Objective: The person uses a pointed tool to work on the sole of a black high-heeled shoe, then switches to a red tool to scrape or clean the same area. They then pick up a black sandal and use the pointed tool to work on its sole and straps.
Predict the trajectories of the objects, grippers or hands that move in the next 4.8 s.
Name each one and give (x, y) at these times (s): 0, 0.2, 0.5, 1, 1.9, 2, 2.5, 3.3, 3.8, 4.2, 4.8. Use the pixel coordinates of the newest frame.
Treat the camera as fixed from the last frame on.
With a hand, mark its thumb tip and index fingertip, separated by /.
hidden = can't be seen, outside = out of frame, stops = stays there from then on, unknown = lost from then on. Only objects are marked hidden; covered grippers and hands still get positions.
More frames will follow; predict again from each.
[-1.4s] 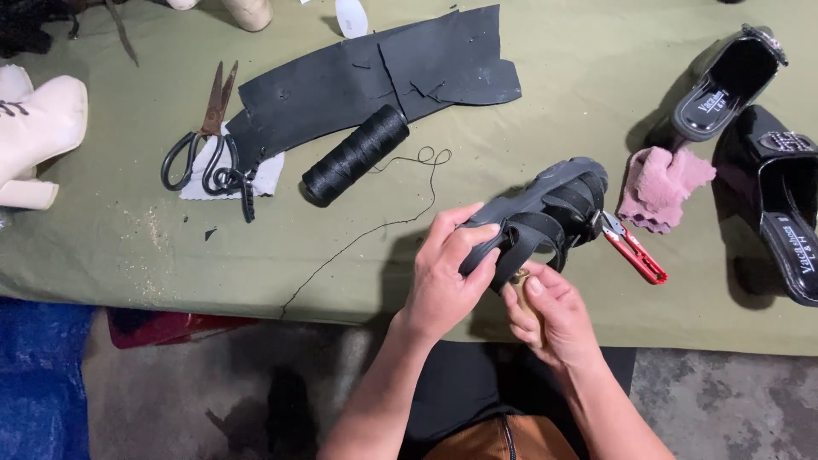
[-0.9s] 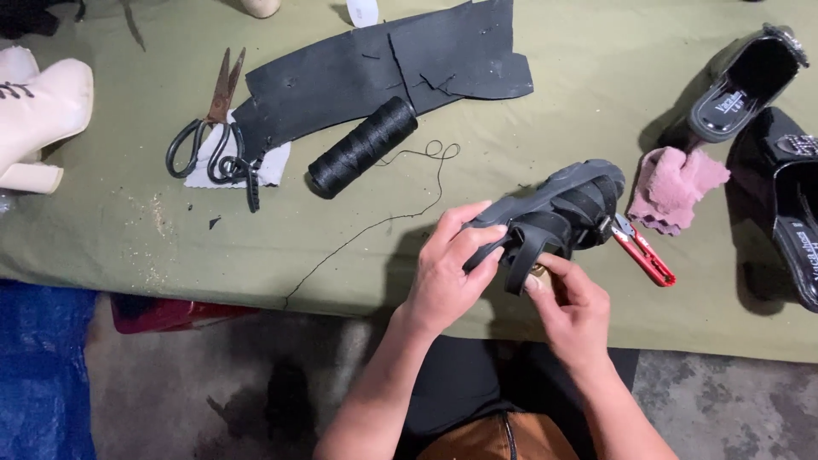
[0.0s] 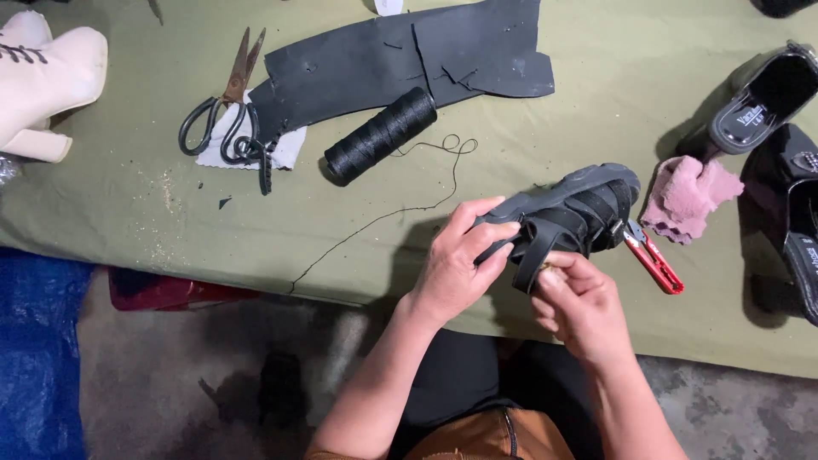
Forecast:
black sandal: (560, 217) (558, 217) (555, 215) (553, 215) (550, 216) (550, 215) (569, 219) (576, 216) (573, 224) (554, 230) (557, 229)
wooden-handled awl: (546, 275) (542, 280) (542, 271) (542, 270) (540, 275) (541, 275) (544, 281) (547, 278) (546, 279) (529, 295) (521, 295)
left hand: (507, 244)/(516, 228) (506, 242)/(514, 226) (504, 244)/(512, 228) (500, 241)/(509, 225) (506, 247)/(493, 201) (508, 247)/(493, 191) (511, 246)/(514, 192) (515, 237)/(525, 193) (515, 240)/(528, 197) (484, 270)/(489, 200) (329, 223)/(322, 208)
right hand: (544, 277)/(538, 260) (544, 272)/(534, 254) (537, 268)/(539, 249) (537, 266)/(536, 247) (528, 276)/(533, 250) (528, 281)/(535, 255) (554, 268)/(536, 254) (559, 264)/(535, 257) (553, 272)/(537, 267) (536, 283)/(518, 275) (528, 279)/(526, 292)

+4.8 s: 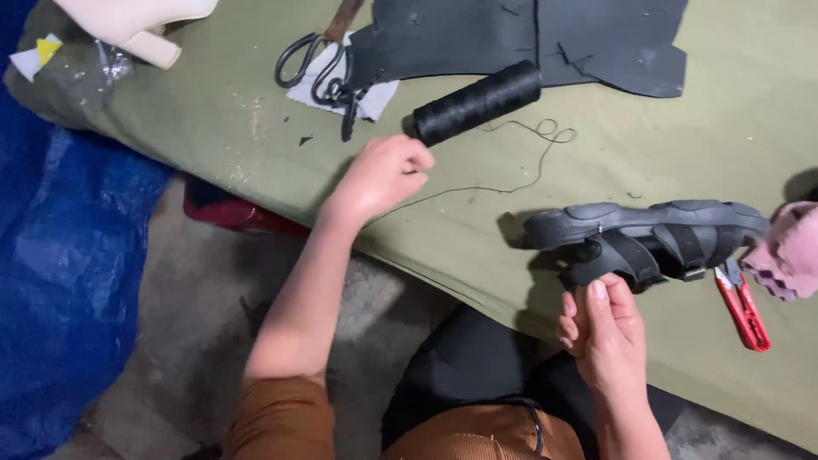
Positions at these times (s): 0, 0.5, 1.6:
black sandal: (645, 239) (639, 244) (635, 219)
wooden-handled awl: (583, 298) (577, 305) (561, 250)
strand of black thread: (486, 189) (485, 192) (532, 169)
left hand: (403, 177)/(402, 160) (445, 163)/(447, 166) (529, 95)/(523, 58)
right hand: (596, 284)/(590, 296) (589, 291)/(582, 305) (560, 250)/(567, 231)

